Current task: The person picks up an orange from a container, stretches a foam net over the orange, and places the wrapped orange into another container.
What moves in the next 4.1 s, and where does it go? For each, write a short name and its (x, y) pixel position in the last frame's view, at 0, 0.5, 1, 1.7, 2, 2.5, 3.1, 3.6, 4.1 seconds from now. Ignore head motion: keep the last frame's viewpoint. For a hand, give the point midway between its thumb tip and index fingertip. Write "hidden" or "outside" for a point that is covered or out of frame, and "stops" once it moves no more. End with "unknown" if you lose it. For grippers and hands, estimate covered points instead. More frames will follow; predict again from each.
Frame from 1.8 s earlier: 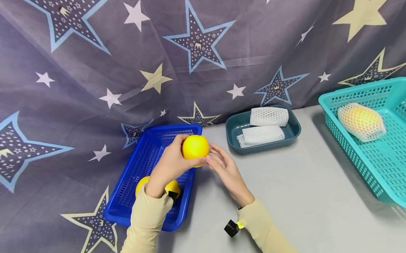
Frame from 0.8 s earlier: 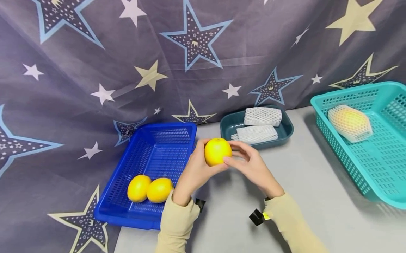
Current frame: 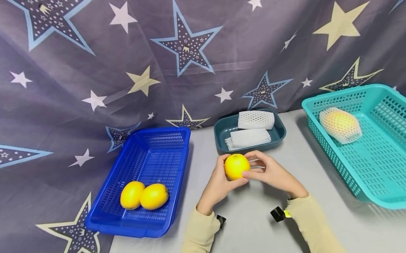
orange: (237, 167) (241, 173) (242, 175) stops
white foam net: (251, 137) (251, 137) (251, 137) (251, 137) (251, 137) (243, 137) (241, 133) (241, 135) (236, 145)
left hand: (233, 166) (238, 173) (241, 175) (240, 173) (240, 173) (241, 173) (240, 173) (239, 172) (234, 163)
right hand: (238, 165) (240, 171) (242, 174) (243, 147) (239, 137) (238, 139) (241, 133) (246, 138) (241, 150)

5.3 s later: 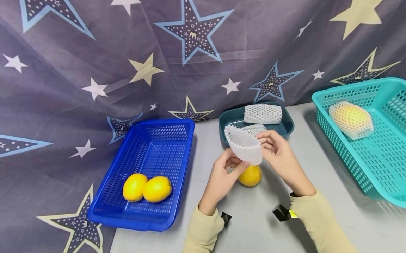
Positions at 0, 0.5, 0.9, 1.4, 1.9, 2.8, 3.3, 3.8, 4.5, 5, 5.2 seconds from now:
white foam net: (244, 145) (252, 156) (251, 158) (251, 155) (248, 162) (249, 172) (249, 172) (248, 172) stops
left hand: (241, 156) (231, 149) (229, 150) (232, 155) (233, 167) (231, 178) (232, 176) (238, 170) stops
right hand: (249, 142) (248, 144) (248, 145) (252, 151) (251, 155) (255, 166) (256, 167) (251, 162) (249, 160) (246, 165) (244, 167)

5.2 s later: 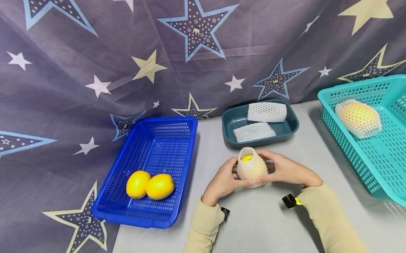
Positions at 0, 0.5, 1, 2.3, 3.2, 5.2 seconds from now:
orange: (252, 169) (253, 161) (253, 156) (302, 144) (353, 138) hidden
white foam net: (252, 168) (253, 161) (253, 157) (305, 145) (356, 136) hidden
left hand: (244, 170) (243, 161) (241, 156) (282, 145) (319, 145) (356, 161)
right hand: (247, 166) (248, 158) (248, 153) (291, 142) (339, 134) unknown

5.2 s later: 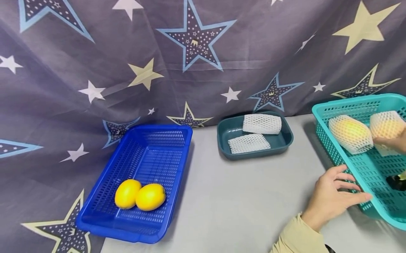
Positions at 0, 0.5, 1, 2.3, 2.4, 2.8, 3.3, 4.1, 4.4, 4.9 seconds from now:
left hand: (349, 177) (349, 177) (338, 170) (250, 160) (247, 159) (230, 150) (204, 138) (164, 156) (160, 169) (154, 187)

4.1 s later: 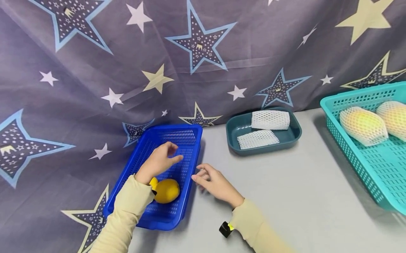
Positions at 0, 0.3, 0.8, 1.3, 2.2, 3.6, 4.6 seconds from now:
orange: (166, 191) (166, 191) (166, 191) (167, 197) (177, 166) (219, 164) (253, 171)
left hand: (176, 153) (173, 166) (168, 182) (171, 191) (177, 160) (216, 158) (247, 165)
right hand: (190, 171) (187, 173) (187, 173) (187, 173) (190, 169) (215, 161) (246, 169)

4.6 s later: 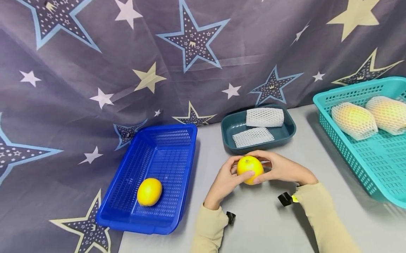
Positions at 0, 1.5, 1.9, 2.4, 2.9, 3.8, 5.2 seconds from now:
white foam net: (265, 117) (265, 117) (261, 117) (260, 117) (258, 120) (252, 127) (244, 144)
left hand: (244, 164) (247, 170) (246, 171) (246, 171) (246, 171) (242, 161) (221, 148)
right hand: (243, 168) (253, 134) (258, 121) (262, 119) (262, 121) (260, 133) (239, 148)

